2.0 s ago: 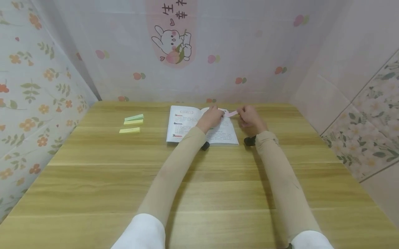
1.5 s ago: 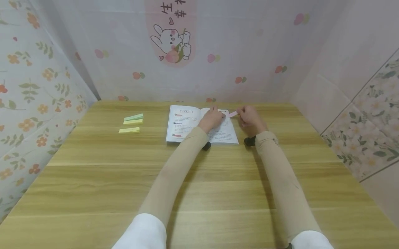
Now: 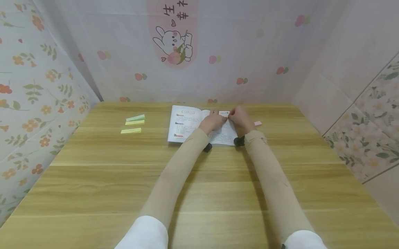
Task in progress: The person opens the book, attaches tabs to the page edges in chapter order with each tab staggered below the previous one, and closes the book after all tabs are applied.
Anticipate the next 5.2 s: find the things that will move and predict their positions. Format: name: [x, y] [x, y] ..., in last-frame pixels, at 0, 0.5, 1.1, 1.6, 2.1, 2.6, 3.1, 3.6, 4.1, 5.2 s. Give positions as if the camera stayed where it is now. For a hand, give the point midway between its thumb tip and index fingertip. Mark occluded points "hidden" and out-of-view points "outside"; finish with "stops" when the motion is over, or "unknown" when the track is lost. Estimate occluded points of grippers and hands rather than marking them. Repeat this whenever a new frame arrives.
right hand: [231, 117] [234, 117] [234, 117] [234, 116] [232, 114] [226, 120] [226, 132] [229, 137] stops

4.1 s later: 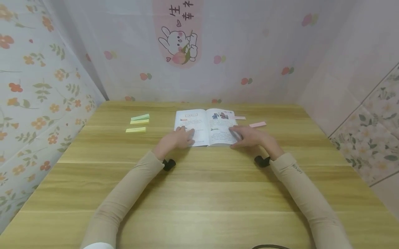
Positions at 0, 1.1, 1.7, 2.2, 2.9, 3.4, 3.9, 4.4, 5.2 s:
single pink sticky tab: [239, 118] [239, 118] [240, 118] [237, 99] [225, 89] [209, 97] [194, 88] [189, 91] [175, 103]
left hand: [196, 135] [196, 135] [196, 135] [196, 135] [195, 136] [194, 135] [197, 118] [194, 114] [183, 125]
right hand: [233, 137] [231, 137] [232, 130] [230, 122] [220, 127] [212, 132] [207, 129] [205, 132] [205, 133]

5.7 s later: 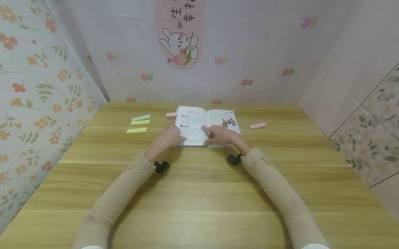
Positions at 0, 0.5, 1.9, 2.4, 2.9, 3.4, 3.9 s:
left hand: [183, 139] [191, 137] stops
right hand: [205, 135] [204, 137] [203, 119] [204, 129] [207, 134] [209, 139] [211, 142]

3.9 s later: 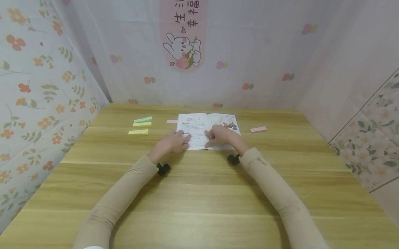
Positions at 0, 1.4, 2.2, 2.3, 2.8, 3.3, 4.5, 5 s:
left hand: [192, 140] [180, 119] [166, 110] [164, 109] [153, 112] [146, 116] [138, 119] [139, 119]

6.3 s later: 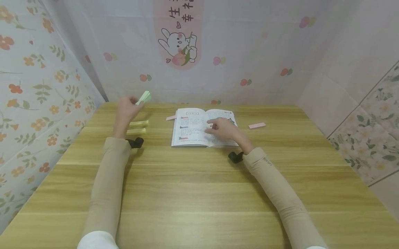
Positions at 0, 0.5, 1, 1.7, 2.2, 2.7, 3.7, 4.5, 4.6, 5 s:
green sticky tab pad: [143, 98] [151, 91] [162, 89] [182, 93] [198, 101] [205, 107] [202, 108] [209, 101] [212, 100] [222, 106]
single green sticky tab: hidden hidden hidden hidden hidden hidden hidden [219, 95] [222, 94] [236, 85]
left hand: [142, 102] [149, 95] [160, 93] [179, 97] [194, 103] [202, 109] [200, 111] [206, 103] [208, 103] [220, 106]
right hand: [208, 127] [213, 117] [217, 111] [220, 104] [221, 101] [219, 105] [216, 107] [233, 95] [236, 94] [251, 85]

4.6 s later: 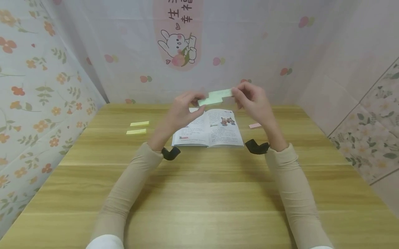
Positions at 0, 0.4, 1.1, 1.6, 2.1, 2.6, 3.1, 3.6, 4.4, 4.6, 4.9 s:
green sticky tab pad: [211, 100] [221, 106] [241, 115] [250, 120] [257, 126] [259, 131] [261, 134] stops
single green sticky tab: [221, 93] [235, 85] [252, 80] [259, 80] [268, 81] [268, 82] [267, 83] [267, 83] [266, 84] [263, 84] [257, 88]
left hand: [207, 103] [219, 106] [239, 116] [250, 120] [257, 125] [260, 131] [261, 134] [259, 133] [258, 130] [254, 127] [247, 124]
right hand: [235, 93] [250, 85] [266, 78] [273, 78] [282, 79] [282, 80] [281, 81] [281, 81] [279, 83] [277, 84] [271, 87]

